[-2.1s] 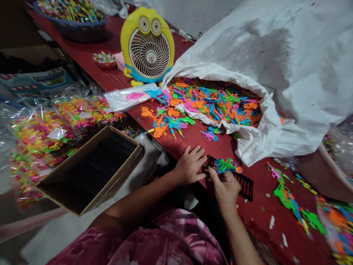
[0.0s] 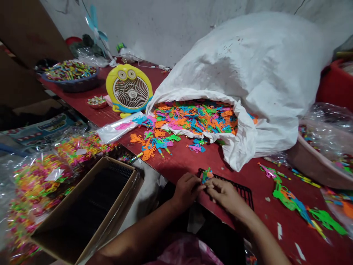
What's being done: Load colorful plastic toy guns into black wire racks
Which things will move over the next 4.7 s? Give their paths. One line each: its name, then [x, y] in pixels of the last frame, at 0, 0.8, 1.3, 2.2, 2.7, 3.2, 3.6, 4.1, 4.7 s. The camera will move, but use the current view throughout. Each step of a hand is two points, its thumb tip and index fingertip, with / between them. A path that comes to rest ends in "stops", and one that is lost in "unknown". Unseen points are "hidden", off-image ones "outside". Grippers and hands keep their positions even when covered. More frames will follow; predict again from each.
black wire rack: [226, 188] [219, 191] [219, 199] [201, 194] [196, 181] [196, 178] stops
blue and green toy guns: [207, 175] [197, 171] [197, 169] [201, 162] [202, 160] [203, 158] stops
blue and green toy guns: [200, 142] [200, 142] [200, 142] [229, 159] [226, 164] [217, 166] [213, 162] stops
left hand: [206, 187]/[202, 183] [194, 178]/[195, 177] [194, 175]/[195, 174] [195, 166]/[197, 164] [196, 163]/[196, 163] stops
right hand: [208, 184]/[207, 188] [220, 166]/[214, 157] [209, 152]/[202, 151] [218, 168]/[216, 163] [216, 170]/[218, 179] [211, 173]/[221, 183] [209, 170]/[215, 178] [207, 171]/[214, 177] [207, 169]/[209, 175]

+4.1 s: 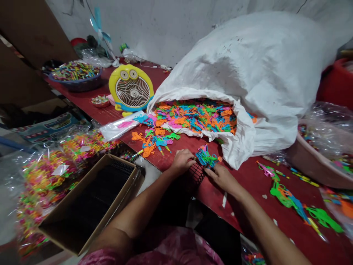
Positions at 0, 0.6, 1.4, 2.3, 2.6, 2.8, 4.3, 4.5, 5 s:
black wire rack: [195, 174] [195, 174] [203, 178] [210, 170] [209, 172] [216, 173] stops
blue and green toy guns: [202, 155] [201, 154] [185, 151] [192, 156] [195, 158] [197, 161] [197, 162] [197, 163] [193, 161]
blue and green toy guns: [210, 160] [209, 159] [187, 154] [195, 159] [200, 163] [202, 168] [200, 167] [199, 168] [195, 168]
pink and blue toy guns: [206, 154] [206, 154] [206, 154] [204, 146] [211, 157] [220, 171] [207, 169] [208, 170] [215, 170]
left hand: [196, 161]/[195, 160] [196, 160]/[194, 161] [183, 163]/[178, 165] [194, 172]/[188, 172] [196, 176]/[192, 176] [198, 180]/[196, 179] [204, 182]/[202, 178] [202, 182]/[202, 179] [200, 181]/[198, 178]
right hand: [206, 168]/[213, 174] [206, 166]/[208, 172] [211, 153]/[204, 147] [212, 156]/[213, 156] [213, 164]/[215, 166] [212, 175]/[215, 175] [206, 184]/[199, 180] [206, 185]/[198, 176] [206, 187]/[199, 175]

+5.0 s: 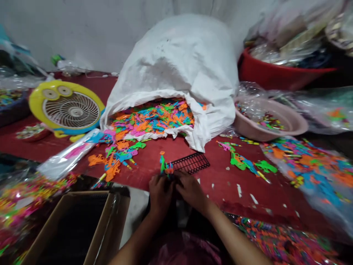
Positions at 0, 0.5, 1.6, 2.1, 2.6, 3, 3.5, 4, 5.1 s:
black wire rack: [186, 165] [192, 176] [179, 178] [175, 174] [175, 176] [174, 175] [175, 176] [174, 176] [174, 179]
blue and green toy guns: [162, 163] [167, 156] [172, 149] [176, 152] stops
blue and green toy guns: [166, 169] [169, 161] [172, 153] [179, 154] stops
pink and blue toy guns: [170, 168] [171, 164] [172, 157] [176, 157] [178, 157] hidden hidden hidden hidden
pink and green toy guns: [227, 147] [227, 147] [219, 153] [204, 157] [196, 159] [190, 156] [190, 156] [193, 156] [187, 154]
left hand: [173, 180]/[171, 177] [169, 172]/[170, 170] [167, 161]/[166, 157] [172, 160]/[172, 162] stops
right hand: [179, 183]/[171, 174] [235, 151]/[229, 148] [231, 156]/[228, 155] [194, 165]/[197, 164] [186, 167]/[188, 169] [184, 167]/[187, 171] [183, 166]/[185, 166] [185, 166]/[187, 168] [180, 166]/[184, 168]

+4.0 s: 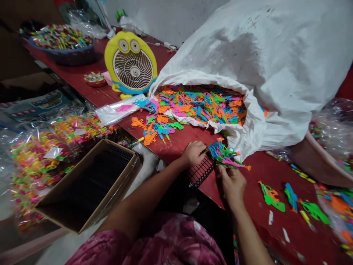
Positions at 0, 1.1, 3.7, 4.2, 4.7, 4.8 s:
black wire rack: [202, 169] [201, 172] [204, 171] [204, 173] [207, 168] [212, 166]
pink and green toy guns: [229, 160] [224, 155] [229, 153] [223, 151] [217, 149] [218, 149]
left hand: [205, 154]/[205, 154] [205, 154]/[205, 153] [236, 157]/[234, 157] [238, 160]/[245, 155] [207, 155]/[211, 145] [207, 154]/[211, 148]
right hand: [220, 166]/[219, 168] [216, 164]/[216, 166] [218, 160]/[216, 163] [217, 162]/[217, 163] [222, 160]/[222, 154] [223, 158]/[224, 151]

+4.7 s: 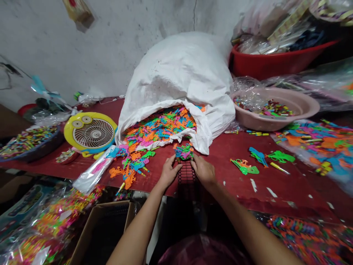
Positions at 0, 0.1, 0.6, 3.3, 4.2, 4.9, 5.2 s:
black wire rack: [186, 175] [189, 171] [200, 170] [202, 163] [204, 163] stops
blue and green toy guns: [183, 149] [183, 149] [175, 154] [177, 159] [181, 158] stops
bunch of multicolored toy guns: hidden hidden hidden [318, 133] hidden [236, 144] [236, 144]
orange and blue toy guns: hidden hidden hidden hidden hidden [259, 134] [249, 133]
left hand: [181, 164]/[179, 155] [181, 164]/[180, 157] [182, 170]/[177, 171] [192, 174]/[188, 175] [191, 173]/[186, 178] [190, 174]/[187, 177] [189, 175]/[188, 175]
right hand: [192, 161]/[192, 156] [193, 159]/[192, 152] [244, 162]/[238, 158] [351, 123]/outside unknown

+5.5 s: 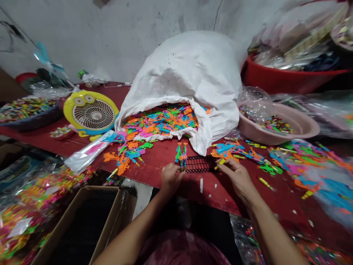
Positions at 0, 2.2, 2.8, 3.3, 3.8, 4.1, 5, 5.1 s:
black wire rack: [197, 165] [207, 162] [200, 165] [188, 171] [183, 176] [177, 175] [177, 169] [176, 168]
orange and blue toy guns: [223, 152] [184, 159] [179, 157] [175, 154] [174, 154] [175, 152] stops
orange and green toy guns: hidden [237, 155] [237, 155] [237, 155] [222, 153] [221, 152] [204, 158] [203, 159]
left hand: [183, 172]/[182, 172] [192, 165]/[182, 151] [185, 166]/[169, 150] [175, 164]/[172, 155] [171, 163]/[168, 157] [172, 161]/[171, 158] stops
right hand: [218, 164]/[219, 163] [187, 172]/[185, 174] [193, 182]/[186, 175] [230, 158]/[228, 154] [220, 154]/[218, 155] [223, 152]/[220, 152] [212, 165]/[211, 162] [211, 167]/[210, 164]

